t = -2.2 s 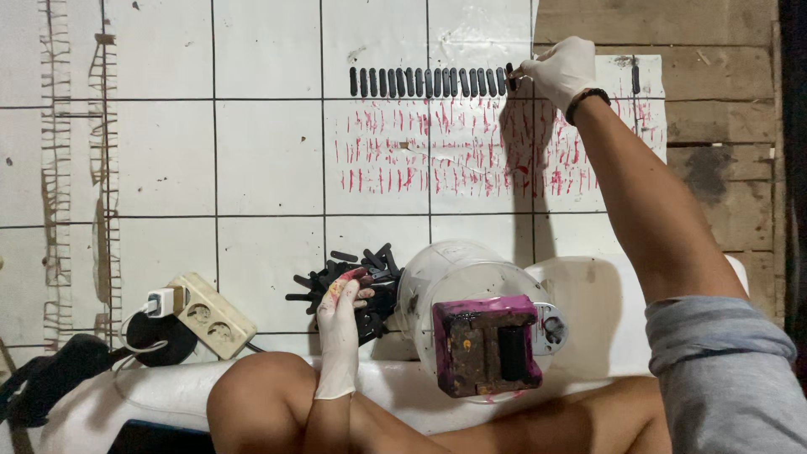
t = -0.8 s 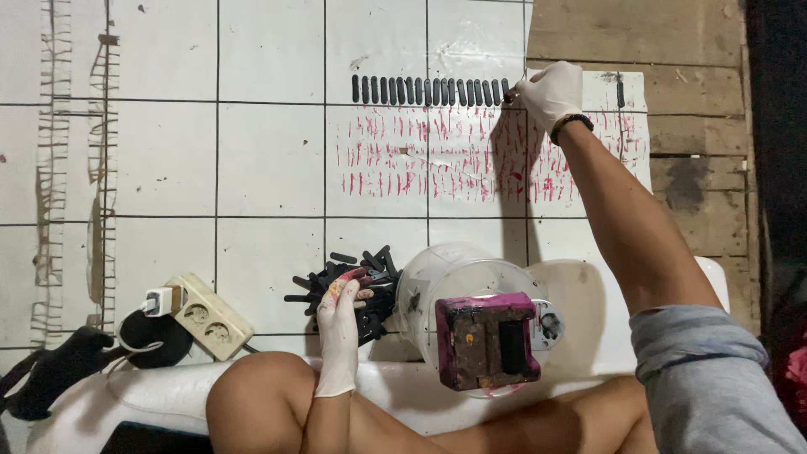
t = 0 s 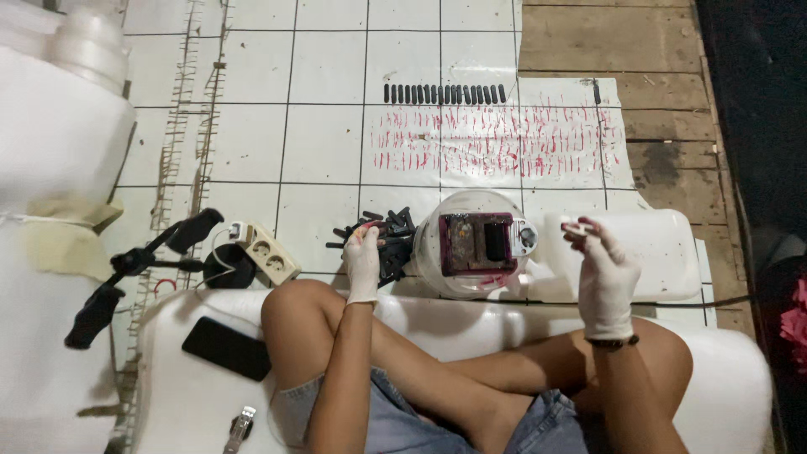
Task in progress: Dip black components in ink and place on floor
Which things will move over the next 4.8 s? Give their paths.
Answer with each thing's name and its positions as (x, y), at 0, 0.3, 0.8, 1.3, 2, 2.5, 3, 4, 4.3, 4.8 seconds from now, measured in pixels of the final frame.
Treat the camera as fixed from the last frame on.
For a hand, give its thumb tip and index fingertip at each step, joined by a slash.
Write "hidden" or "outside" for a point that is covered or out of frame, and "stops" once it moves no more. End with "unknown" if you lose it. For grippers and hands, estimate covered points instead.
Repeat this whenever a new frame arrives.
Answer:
white ink-stained clothespin: (576, 228) (549, 300) (547, 294) (552, 298) (526, 339) (507, 340) (500, 352) (492, 346) (507, 322) (515, 238)
small black oblong component: hidden hidden hidden (382, 236) (440, 304) (487, 351) (486, 352) (477, 337) (490, 316) (502, 238)
left hand: (378, 226)/(379, 226) (395, 235)/(393, 230) (398, 246)/(395, 239) (389, 234)/(382, 224) (447, 317)/(441, 285) (492, 366)/(489, 329) (487, 367)/(495, 335) (486, 354)/(475, 336) (484, 328)/(481, 308) (389, 233)/(391, 226)
right hand: (581, 238)/(582, 219) (553, 310)/(556, 293) (549, 299)/(550, 286) (557, 303)/(556, 289) (532, 346)/(530, 328) (518, 344)/(512, 332) (504, 349)/(501, 336) (492, 356)/(494, 334) (505, 331)/(509, 308) (517, 246)/(523, 226)

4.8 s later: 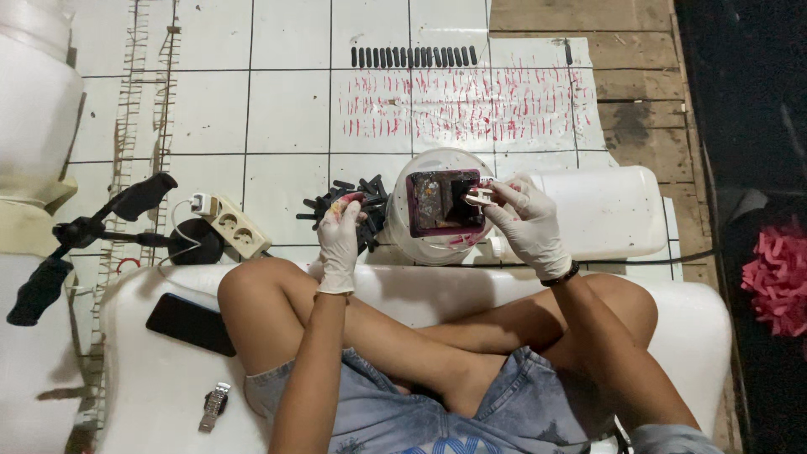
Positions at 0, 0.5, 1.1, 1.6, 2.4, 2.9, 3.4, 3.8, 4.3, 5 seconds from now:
white ink-stained clothespin: (480, 197) (486, 194) (488, 193) (491, 193) (478, 200) (514, 229) (473, 302) (472, 311) (491, 345) (482, 351)
small black oblong component: (468, 198) (472, 196) (474, 196) (476, 195) (464, 203) (499, 221) (469, 289) (458, 298) (454, 341) (457, 351)
left hand: (357, 201)/(359, 195) (359, 202)/(359, 195) (360, 202)/(361, 196) (360, 203)/(362, 196) (358, 204)/(361, 196) (400, 238)/(400, 231) (458, 308)/(452, 300) (445, 308)/(440, 303) (449, 338)/(449, 341) (455, 353)/(447, 350)
right hand: (483, 205)/(488, 184) (486, 198)/(490, 184) (493, 196)/(498, 186) (500, 198)/(512, 181) (493, 176)/(509, 169) (524, 234)/(517, 224) (476, 321)/(465, 299) (482, 330)/(468, 308) (503, 355)/(507, 337) (495, 357)/(496, 336)

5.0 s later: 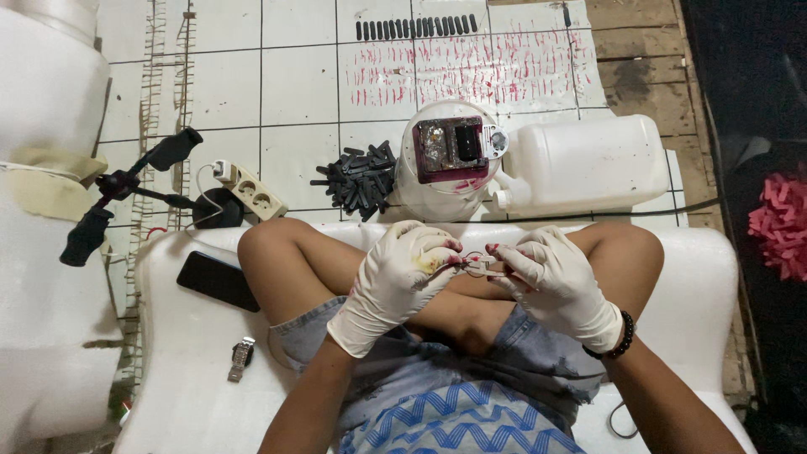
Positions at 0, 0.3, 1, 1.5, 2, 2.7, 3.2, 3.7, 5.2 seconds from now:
white ink-stained clothespin: (483, 265) (491, 256) (479, 141) (487, 134) (490, 134) (491, 139) (490, 142) (521, 85) (488, 18)
small black oblong component: (460, 264) (470, 257) (466, 142) (473, 135) (475, 136) (476, 141) (474, 143) (507, 89) (482, 21)
left hand: (458, 263)/(451, 261) (449, 259)/(447, 232) (364, 171)/(363, 167) (367, 171)/(363, 168) (370, 173)/(368, 168) (371, 171)/(371, 167) (371, 172)/(372, 168) (368, 164)/(370, 161) (354, 120)/(359, 117)
right hand: (495, 270)/(496, 249) (495, 262)/(497, 243) (484, 149)/(490, 125) (494, 143)/(495, 127) (494, 141)/(501, 125) (498, 144)/(513, 127) (492, 137)/(513, 120) (531, 82)/(529, 79) (491, 15)/(500, 20)

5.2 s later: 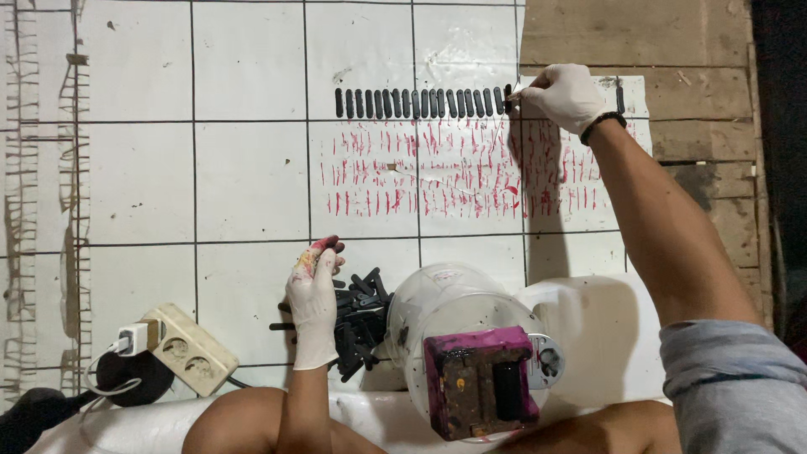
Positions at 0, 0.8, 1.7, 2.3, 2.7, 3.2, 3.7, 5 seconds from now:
white ink-stained clothespin: (517, 95) (517, 95) (514, 95) (518, 94) (566, 97) (679, 377) (585, 411) outside
left hand: (328, 253)/(334, 240) (328, 252)/(334, 238) (328, 253)/(335, 239) (328, 251)/(335, 239) (329, 251)/(338, 240) (326, 274)/(328, 266) (329, 304)/(322, 291) (374, 432)/(353, 382)
right hand: (522, 91)/(533, 98) (521, 92)/(532, 98) (518, 91)/(530, 97) (528, 88)/(541, 97) (574, 99)/(578, 87) (688, 391)/(686, 346) (606, 422)/(592, 383) outside/(597, 444)

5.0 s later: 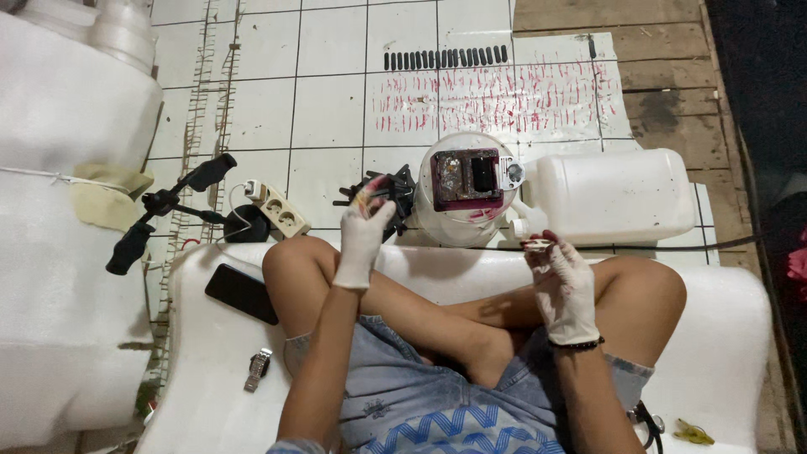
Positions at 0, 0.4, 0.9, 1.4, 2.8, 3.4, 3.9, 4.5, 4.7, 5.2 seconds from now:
white ink-stained clothespin: (540, 245) (484, 257) (479, 260) (478, 263) (503, 164) (498, 163) (501, 162) (511, 164) stops
small black oblong component: (381, 195) (460, 257) (463, 258) (463, 259) (490, 163) (486, 165) (487, 166) (494, 168) stops
left hand: (394, 206)/(382, 175) (465, 269)/(457, 231) (468, 272)/(462, 239) (465, 270)/(459, 240) (381, 189)/(382, 181) (379, 184)/(383, 180) stops
right hand: (553, 244)/(548, 232) (501, 257)/(496, 243) (494, 260)/(488, 247) (490, 259)/(487, 248) (501, 172)/(507, 156) (507, 167)/(507, 152) (511, 168)/(509, 155) (517, 171)/(517, 155) (517, 173)/(528, 153) (515, 173)/(524, 148)

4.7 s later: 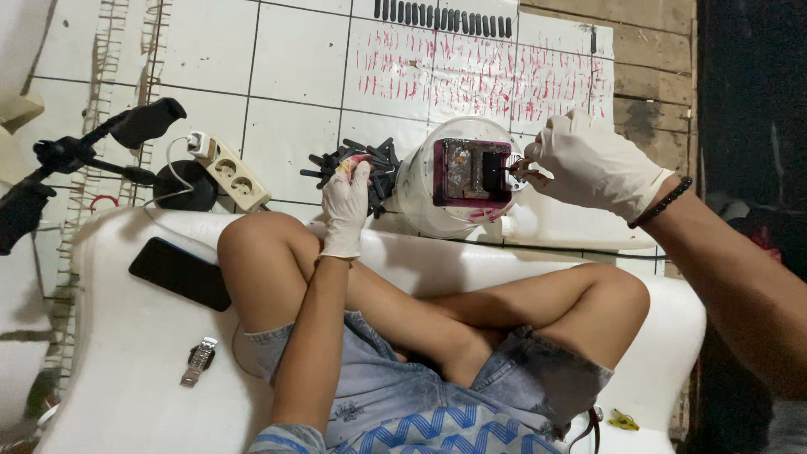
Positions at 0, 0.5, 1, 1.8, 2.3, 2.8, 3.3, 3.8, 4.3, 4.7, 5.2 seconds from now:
white ink-stained clothespin: (526, 169) (522, 173) (532, 179) (550, 191) (493, 274) (506, 289) (504, 308) (501, 313) (541, 192) (504, 169) (515, 170)
small black oblong component: (506, 169) (503, 172) (513, 178) (532, 190) (486, 263) (478, 277) (482, 305) (480, 308) (526, 183) (490, 171) (501, 170)
left hand: (364, 163)/(366, 158) (364, 161)/(367, 157) (363, 161)/(365, 155) (384, 183)/(390, 173) (482, 279)/(472, 269) (478, 275)/(472, 276) (482, 303)/(476, 303) (480, 305)/(472, 298) (390, 181)/(392, 171) (364, 177)/(363, 179) (371, 181)/(368, 177)
right hand: (531, 177)/(546, 157) (528, 176)/(544, 151) (518, 185)/(528, 147) (563, 195)/(554, 193) (497, 282)/(495, 276) (513, 299)/(518, 293) (508, 314)/(520, 309) (507, 319)/(516, 305) (543, 201)/(550, 187) (505, 179)/(515, 158) (517, 177)/(524, 158)

